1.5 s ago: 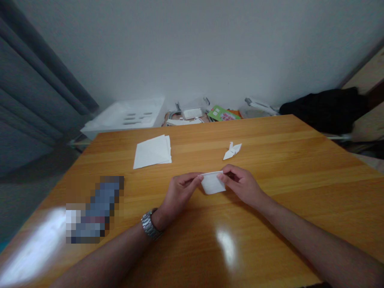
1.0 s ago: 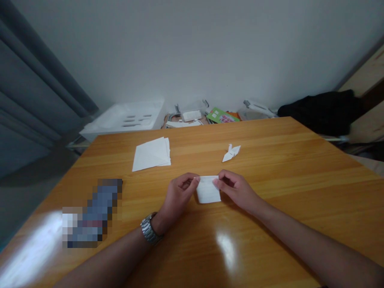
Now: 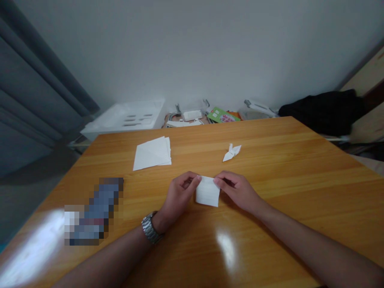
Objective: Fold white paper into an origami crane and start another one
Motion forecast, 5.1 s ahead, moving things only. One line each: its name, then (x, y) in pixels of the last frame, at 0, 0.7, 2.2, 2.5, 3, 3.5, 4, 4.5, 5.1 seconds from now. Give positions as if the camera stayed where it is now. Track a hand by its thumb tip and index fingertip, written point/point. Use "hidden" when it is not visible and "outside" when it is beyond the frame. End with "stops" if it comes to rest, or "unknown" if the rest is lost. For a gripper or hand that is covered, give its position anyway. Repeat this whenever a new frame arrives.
folded white paper sheet: (208, 191) (207, 199) (213, 190) (213, 190) (210, 189) (214, 185) stops
left hand: (201, 177)/(201, 183) (204, 183)/(203, 189) (206, 184)/(206, 188) (206, 183)/(204, 188) (202, 180)/(203, 186) (208, 195)/(211, 183) (209, 199)/(211, 183) (204, 190)/(208, 182) (203, 189)/(207, 183)
right hand: (215, 180)/(215, 187) (212, 185)/(211, 189) (217, 178)/(217, 182) (217, 178)/(218, 182) (216, 179)/(216, 182) (219, 178)/(217, 178) (215, 186)/(208, 179) (217, 185)/(208, 178) (220, 181)/(211, 174)

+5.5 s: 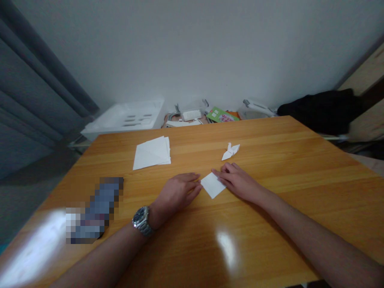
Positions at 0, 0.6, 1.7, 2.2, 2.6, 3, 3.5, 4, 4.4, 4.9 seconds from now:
folded white paper sheet: (213, 185) (214, 185) (210, 185) (210, 185) (208, 187) (208, 175) (209, 177) (207, 174) (205, 174) (202, 175)
left hand: (200, 187)/(202, 186) (206, 198)/(211, 188) (205, 197)/(208, 183) (201, 192)/(208, 184) (206, 196)/(210, 179) (206, 193)/(210, 184) (210, 203)/(212, 187) (209, 199)/(213, 180) (207, 196)/(208, 184) (203, 191)/(202, 179)
right hand: (219, 180)/(210, 173) (219, 179)/(210, 172) (220, 193)/(211, 177) (219, 187)/(212, 181) (217, 182)/(213, 182) (218, 174)/(217, 176) (220, 170)/(219, 172) (218, 173)/(223, 178) (218, 178)/(214, 170) (217, 188)/(210, 182)

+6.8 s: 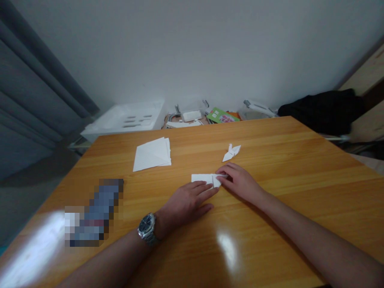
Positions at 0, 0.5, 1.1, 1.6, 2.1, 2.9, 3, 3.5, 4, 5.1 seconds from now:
left hand: (211, 206)/(217, 191) (210, 204)/(214, 191) (211, 206)/(215, 194) (210, 206)/(214, 194) (208, 200)/(214, 191) (211, 210)/(216, 194) (211, 210)/(216, 194) (207, 200)/(211, 188) stops
right hand: (219, 177)/(218, 176) (217, 176)/(218, 176) (216, 175)/(218, 175) (215, 175)/(218, 175) (215, 175)/(218, 175) (215, 176)/(218, 175) (215, 175)/(218, 176) (217, 180)/(211, 174) (217, 190)/(209, 184) (227, 170)/(220, 164)

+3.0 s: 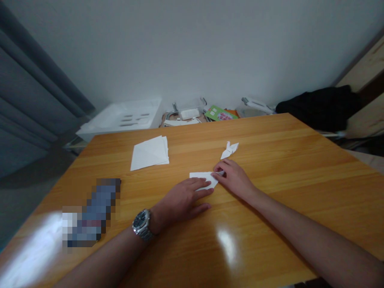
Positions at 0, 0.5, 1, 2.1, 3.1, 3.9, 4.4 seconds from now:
folded white paper sheet: (206, 178) (202, 174) (202, 174) (202, 174) (202, 175) (195, 169) (200, 168)
left hand: (209, 208)/(214, 192) (205, 198)/(209, 186) (205, 198)/(210, 184) (204, 198)/(208, 187) (205, 203)/(208, 186) (203, 194)/(206, 176) (202, 193)/(203, 181)
right hand: (213, 173)/(216, 174) (215, 178)/(209, 172) (216, 188)/(207, 182) (225, 168)/(218, 162) (223, 175)/(218, 174) (221, 185)/(214, 180) (219, 182)/(210, 179)

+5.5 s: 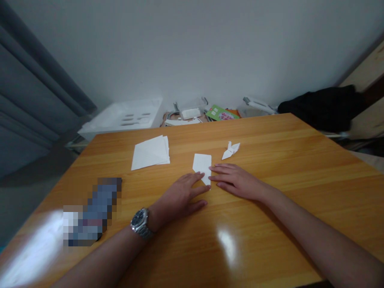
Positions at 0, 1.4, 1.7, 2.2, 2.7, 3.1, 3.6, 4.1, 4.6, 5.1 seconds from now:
folded white paper sheet: (203, 166) (204, 169) (205, 176) (206, 176) (205, 177) (209, 174) (214, 174) (213, 177) (210, 175) (209, 173)
left hand: (204, 203)/(210, 188) (203, 197)/(203, 185) (202, 194)/(203, 179) (199, 188)/(201, 180) (201, 190)/(201, 181) (197, 182)/(200, 180) (200, 186)/(206, 175) (204, 195)/(210, 182) (202, 192)/(206, 180) (202, 192)/(206, 178)
right hand: (219, 184)/(209, 180) (219, 182)/(210, 173) (220, 182)/(211, 176) (220, 183)/(212, 176) (219, 179)/(214, 178) (220, 176)/(215, 174) (222, 170)/(218, 168) (221, 172)/(216, 165) (223, 186)/(216, 177) (223, 180)/(218, 178)

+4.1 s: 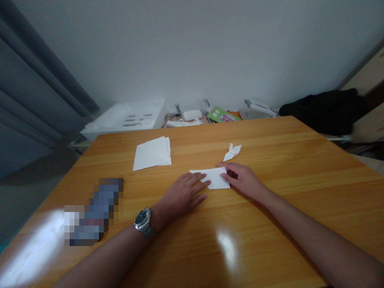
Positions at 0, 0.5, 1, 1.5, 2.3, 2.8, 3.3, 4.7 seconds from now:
left hand: (205, 197)/(211, 183) (203, 194)/(208, 181) (203, 194)/(207, 180) (203, 194)/(209, 180) (207, 200)/(212, 188) (210, 206)/(215, 191) (211, 208)/(217, 192) (211, 211)/(218, 195)
right hand: (223, 174)/(218, 166) (225, 188)/(218, 179) (225, 182)/(220, 180) (225, 177)/(221, 178) (223, 177)/(219, 177) (220, 176)/(219, 176) (218, 176)/(221, 176) (217, 174)/(219, 175)

